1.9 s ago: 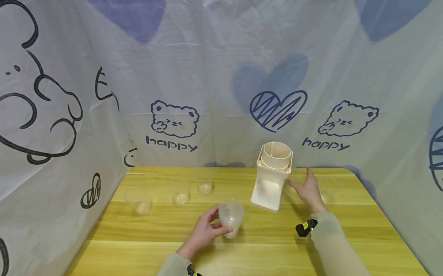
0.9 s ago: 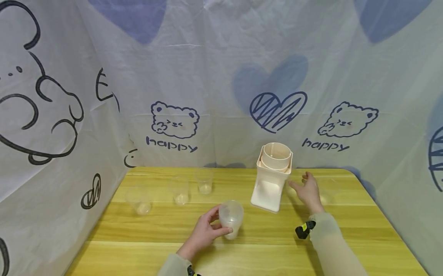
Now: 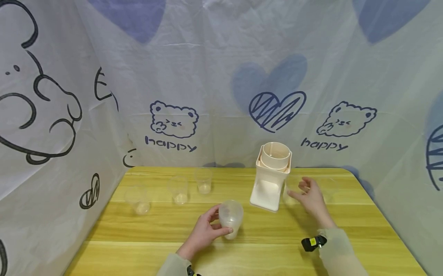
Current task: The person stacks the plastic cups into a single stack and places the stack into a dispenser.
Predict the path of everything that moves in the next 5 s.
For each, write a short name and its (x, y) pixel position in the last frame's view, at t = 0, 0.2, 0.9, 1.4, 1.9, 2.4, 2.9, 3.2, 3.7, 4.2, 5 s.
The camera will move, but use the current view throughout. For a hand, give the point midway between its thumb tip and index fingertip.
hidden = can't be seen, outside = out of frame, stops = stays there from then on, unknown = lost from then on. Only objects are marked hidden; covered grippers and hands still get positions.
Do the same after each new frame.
clear plastic cup: (293, 190) (293, 192) (291, 197) (287, 201) (273, 198) (251, 195) (239, 199) (236, 202) (234, 209) (233, 213) (232, 215)
right hand: (290, 181) (290, 182) (287, 183) (283, 189) (272, 187) (253, 187) (241, 191) (239, 194) (236, 198) (235, 201) (233, 205)

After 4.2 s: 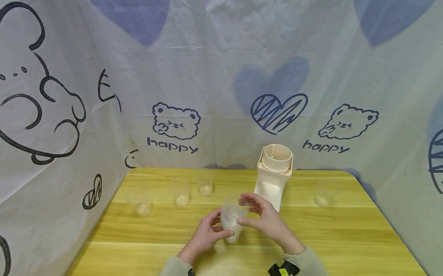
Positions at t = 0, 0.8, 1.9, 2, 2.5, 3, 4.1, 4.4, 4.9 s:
right hand: (236, 202) (234, 206) (234, 209) (235, 209) (237, 207) (258, 200) (318, 177) (322, 177) (324, 180)

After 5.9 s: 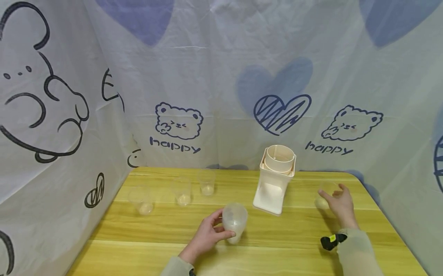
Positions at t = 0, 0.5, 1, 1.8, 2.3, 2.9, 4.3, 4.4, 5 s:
clear plastic cup: (327, 195) (325, 195) (322, 194) (310, 194) (296, 195) (278, 196) (242, 202) (241, 203) (238, 211)
right hand: (325, 184) (322, 182) (318, 179) (306, 181) (290, 184) (274, 187) (243, 193) (243, 194) (240, 201)

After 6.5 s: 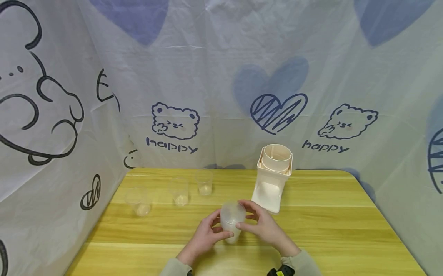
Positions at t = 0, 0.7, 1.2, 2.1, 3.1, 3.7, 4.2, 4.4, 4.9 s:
left hand: (229, 215) (229, 215) (218, 210) (152, 194) (139, 193) (140, 191) (139, 192) (138, 191) (141, 188)

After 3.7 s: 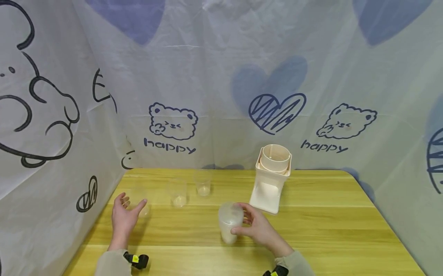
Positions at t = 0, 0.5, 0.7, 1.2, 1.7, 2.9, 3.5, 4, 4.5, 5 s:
clear plastic cup: (137, 203) (137, 203) (137, 203) (138, 202) (147, 196) (195, 194) (215, 196) (227, 202) (230, 209) (231, 215)
left hand: (138, 192) (137, 193) (136, 193) (139, 189) (146, 184) (194, 185) (212, 185) (224, 191) (226, 197) (227, 203)

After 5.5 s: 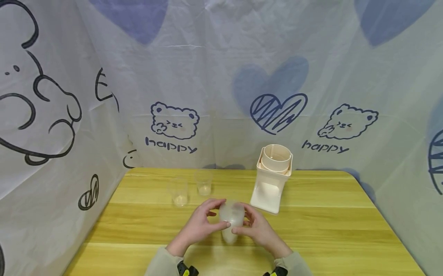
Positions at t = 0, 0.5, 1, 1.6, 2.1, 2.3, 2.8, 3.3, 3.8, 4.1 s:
left hand: (227, 207) (227, 207) (224, 206) (200, 192) (181, 183) stops

